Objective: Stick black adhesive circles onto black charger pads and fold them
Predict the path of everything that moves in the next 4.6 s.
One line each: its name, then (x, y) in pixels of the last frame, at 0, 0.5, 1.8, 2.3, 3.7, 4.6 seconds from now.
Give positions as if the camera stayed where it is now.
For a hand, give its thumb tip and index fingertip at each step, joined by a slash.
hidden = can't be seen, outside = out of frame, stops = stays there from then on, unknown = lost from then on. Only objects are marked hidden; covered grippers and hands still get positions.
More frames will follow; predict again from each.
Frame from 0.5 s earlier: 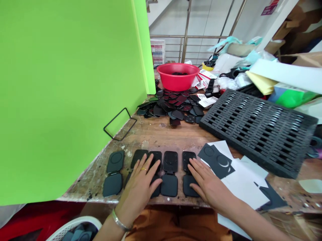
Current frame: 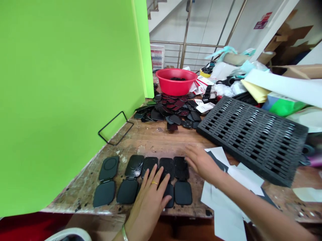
black folding charger pad: hidden hidden (206, 171) (206, 171) (215, 175) (211, 178)
black slotted foam tray: (252, 136) (252, 136) (247, 128) (254, 119) (260, 113) (260, 113)
pile of white backing sheets: (230, 195) (230, 195) (257, 194) (249, 184) (257, 169) (250, 170)
left hand: (166, 194)/(171, 176) (183, 194)/(187, 175) (234, 225)/(241, 205) (239, 229)/(242, 196) (215, 195)/(222, 184) (208, 195)/(209, 178)
right hand: (188, 157)/(183, 150) (186, 125)/(185, 124) (288, 160)/(290, 156) (287, 144)/(285, 142) (247, 188)/(246, 172) (212, 202)/(207, 184)

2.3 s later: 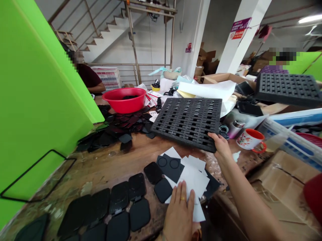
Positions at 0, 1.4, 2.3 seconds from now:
black folding charger pad: (158, 181) (165, 183) (160, 189)
pile of white backing sheets: (187, 179) (193, 162) (191, 165)
left hand: (199, 225)/(194, 191) (171, 203)/(175, 188) (164, 207)/(164, 188)
right hand: (209, 133)/(210, 132) (195, 181)/(191, 167) (170, 212)/(163, 195)

